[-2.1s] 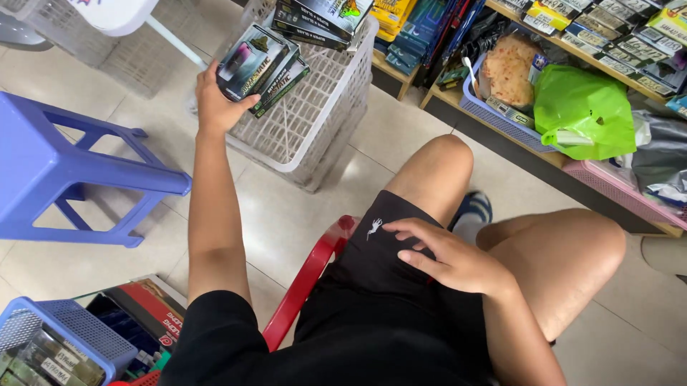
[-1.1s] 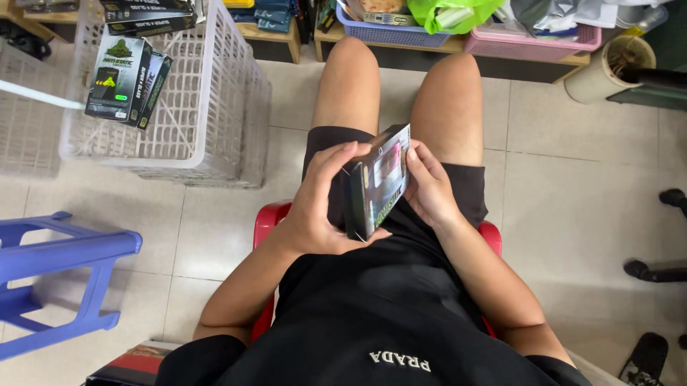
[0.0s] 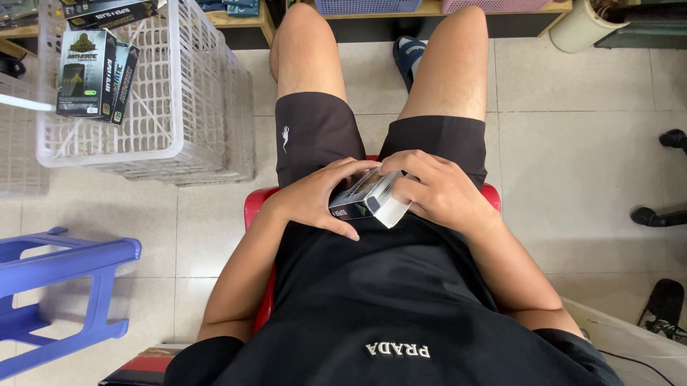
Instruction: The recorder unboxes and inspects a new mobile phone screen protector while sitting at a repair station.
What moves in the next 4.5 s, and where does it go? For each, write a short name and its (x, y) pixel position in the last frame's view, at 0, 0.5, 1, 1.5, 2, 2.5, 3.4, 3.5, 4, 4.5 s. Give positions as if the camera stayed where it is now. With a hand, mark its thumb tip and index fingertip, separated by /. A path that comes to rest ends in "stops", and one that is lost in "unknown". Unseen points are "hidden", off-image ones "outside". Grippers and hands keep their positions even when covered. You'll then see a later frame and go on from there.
holographic screen protector box: (367, 197) (363, 152) (378, 166) (271, 149) (289, 157) (379, 193) (279, 169) (284, 172) (300, 152) (293, 140)
stack of white protector sleeves: hidden hidden (411, 157) (443, 153) (491, 199) (464, 213) (438, 184) (433, 180) (444, 162) (453, 146)
dark glass screen protector: hidden hidden hidden (396, 170) (403, 171) (410, 166) (422, 158) (419, 157) (435, 143) (450, 134)
left hand: (357, 241)/(378, 163) (327, 204)/(328, 118) (392, 220)/(392, 121) (200, 209)/(115, 72) (224, 206)/(166, 99) (361, 296)/(347, 194) (202, 205)/(167, 123) (212, 211)/(169, 131) (234, 192)/(179, 119) (248, 153)/(234, 123)
right hand: (395, 195)/(408, 193) (418, 158)/(433, 158) (445, 127)/(389, 126) (452, 142)/(432, 136) (464, 155)/(446, 162) (437, 159)/(426, 167) (465, 171)/(448, 162) (463, 169)/(446, 158) (477, 158)/(460, 149) (487, 151)/(473, 150)

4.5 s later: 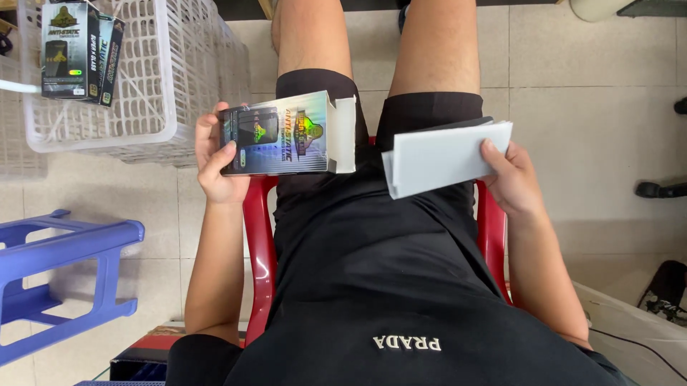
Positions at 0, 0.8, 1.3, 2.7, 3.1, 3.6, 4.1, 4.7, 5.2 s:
holographic screen protector box: (281, 135) (286, 159) (294, 175) (319, 176) (320, 177) (313, 164) (335, 170) (335, 155) (292, 157)
stack of white protector sleeves: (447, 159) (419, 147) (411, 146) stops
dark glass screen protector: (451, 124) (449, 116) (469, 112) (459, 180) (539, 177) hidden hidden (526, 187) (454, 192)
white protector sleeve: hidden (326, 174) (339, 199) (374, 209) (369, 208) (391, 193) (542, 141) (442, 121) (383, 163)
left hand: (233, 150)/(216, 118) (242, 147)/(231, 114) (251, 155)/(243, 120) (273, 152)/(268, 121) (280, 151)/(280, 124) (283, 149)/(290, 121) (287, 149)/(287, 119) (312, 157)/(305, 132) (365, 149)/(366, 137)
right hand: (490, 144)/(476, 141) (496, 123)/(504, 103) (514, 119)/(508, 106) (406, 209)/(401, 203) (392, 208)/(398, 196) (472, 188)/(469, 165) (613, 121)/(604, 121) (502, 119)/(507, 121) (429, 133)/(436, 128)

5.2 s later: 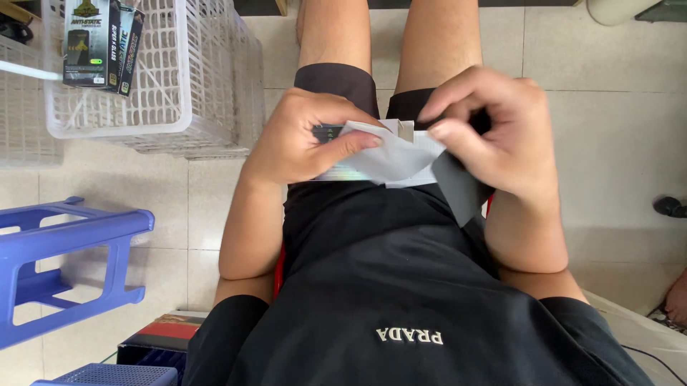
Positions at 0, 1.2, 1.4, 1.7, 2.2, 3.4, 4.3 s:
dark glass screen protector: (462, 184) (439, 139) (435, 142) (392, 93) (372, 85) (495, 98) (587, 112)
white protector sleeve: (392, 153) (391, 200) (400, 212) (391, 208) (366, 213) (424, 175) (405, 128)
left hand: (374, 139)/(376, 127) (406, 120)/(459, 141) (407, 137)/(459, 156) (345, 85)/(420, 100) (317, 67)/(400, 40) (400, 111)/(442, 68) (381, 108)/(386, 96)
right hand: (439, 124)/(446, 120) (500, 38)/(484, 77) (494, 36)/(476, 76) (425, 176)/(414, 94) (374, 250)/(337, 182) (542, 74)/(542, 66) (668, 104)/(666, 90)

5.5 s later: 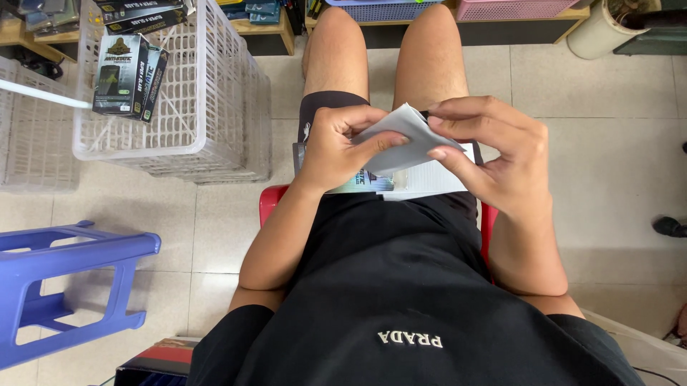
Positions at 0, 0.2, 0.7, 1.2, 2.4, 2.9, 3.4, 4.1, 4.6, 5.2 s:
holographic screen protector box: (360, 180) (360, 180) (350, 171) (353, 164) (370, 182) (360, 146) (365, 129) (361, 128) (349, 136) (349, 136)
white protector sleeve: (406, 143) (432, 147) (461, 150) (445, 167) (404, 177) hidden hidden hidden hidden hidden
white protector sleeve: hidden hidden hidden hidden hidden (426, 170) (453, 163) (440, 146) (412, 166) (405, 179)
left hand: (403, 143)/(404, 128) (420, 158)/(424, 140) (376, 208)/(390, 157) (376, 187)/(368, 118) (391, 218)/(388, 142) (386, 178)/(378, 107) (403, 154)/(398, 95) (403, 118)/(409, 94) (409, 198)/(443, 164) (410, 204)/(430, 175)
right hand: (430, 150)/(439, 126) (438, 163)/(449, 125) (492, 152)/(508, 148) (466, 180)/(501, 174) (430, 251)/(408, 178) (441, 182)/(471, 138) (494, 149)/(493, 136) (488, 119)/(505, 116) (455, 151)/(457, 146) (445, 179)/(439, 168)

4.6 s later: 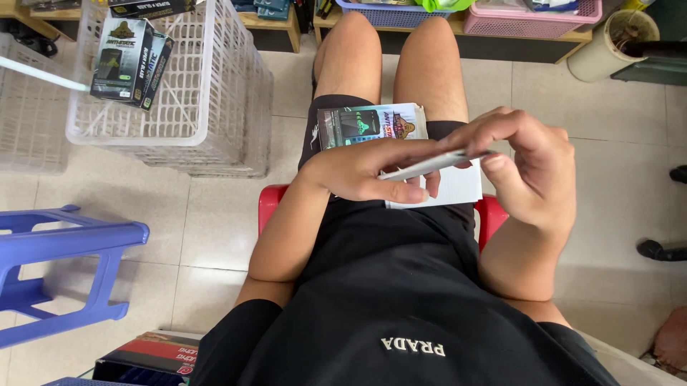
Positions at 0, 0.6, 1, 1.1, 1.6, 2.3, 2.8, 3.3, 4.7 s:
white protector sleeve: (432, 165) (421, 178) (414, 174) (401, 149) (410, 165) (354, 124) (361, 130) (398, 146) (415, 135)
glossy black screen protector: hidden hidden (479, 165) (543, 138) (442, 173) (382, 96) (390, 100) (426, 131) (527, 105)
left hand: (426, 198)/(461, 165) (426, 203)/(444, 176) (404, 197)/(426, 175) (398, 177)/(420, 161) (402, 192)/(468, 163) (333, 98)/(403, 105) (344, 94)/(421, 89) (388, 114)/(447, 141) (411, 134)/(412, 117)
right hand: (480, 153)/(480, 148) (462, 181)/(457, 169) (540, 153)/(537, 148) (656, 139)/(637, 133) (498, 123)/(504, 104) (374, 239)/(344, 178) (399, 220)/(349, 161) (478, 142)/(430, 70) (560, 100)/(629, 79)

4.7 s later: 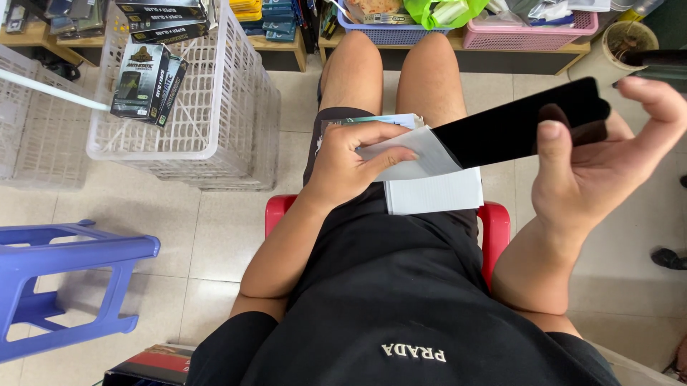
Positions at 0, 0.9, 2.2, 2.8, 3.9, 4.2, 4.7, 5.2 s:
holographic screen protector box: (376, 122) (376, 122) (383, 117) (380, 117) (394, 135) (393, 134) (393, 144) (393, 144)
white protector sleeve: (413, 153) (434, 147) (492, 119) (493, 130) hidden hidden hidden hidden
white protector sleeve: hidden hidden (439, 185) (439, 185) (450, 186) (459, 170) (420, 180) (426, 183)
left hand: (410, 152)/(410, 136) (404, 136)/(411, 125) (394, 153)/(384, 78) (395, 148)/(389, 80) (411, 164)/(422, 111) (432, 159)/(436, 120) (426, 214)/(450, 188) (431, 212)/(453, 180)
right hand: (549, 119)/(613, 99) (462, 143)/(473, 108) (534, 151)/(587, 145) (544, 149)/(596, 145) (478, 178)/(495, 151) (493, 159)/(511, 131) (452, 162)/(467, 149) (471, 160)/(469, 159)

